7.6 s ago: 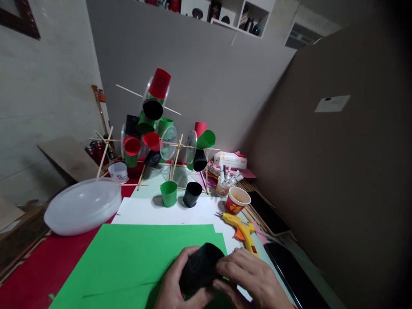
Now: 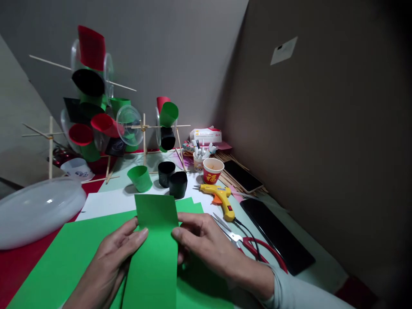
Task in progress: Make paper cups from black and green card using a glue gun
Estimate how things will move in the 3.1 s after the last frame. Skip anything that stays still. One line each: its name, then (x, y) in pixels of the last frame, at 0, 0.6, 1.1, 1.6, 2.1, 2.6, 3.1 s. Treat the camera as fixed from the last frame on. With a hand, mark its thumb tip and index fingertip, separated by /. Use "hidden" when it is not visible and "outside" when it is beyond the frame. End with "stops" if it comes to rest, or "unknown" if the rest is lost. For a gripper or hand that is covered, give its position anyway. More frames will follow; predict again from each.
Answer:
green card strip: (154, 257) (148, 267) (149, 267) (155, 270) (156, 274) (157, 288) (163, 281)
left hand: (150, 226)/(139, 217) (147, 226)/(154, 227) (143, 234)/(146, 226) (153, 235)/(155, 226) (148, 231)/(154, 229) (155, 231)/(159, 231) (165, 265)/(159, 244)
right hand: (167, 233)/(169, 245) (175, 236)/(153, 236) (175, 237)/(154, 237) (162, 237)/(166, 239) (166, 234)/(167, 241) (166, 234)/(164, 238) (175, 222)/(173, 225)

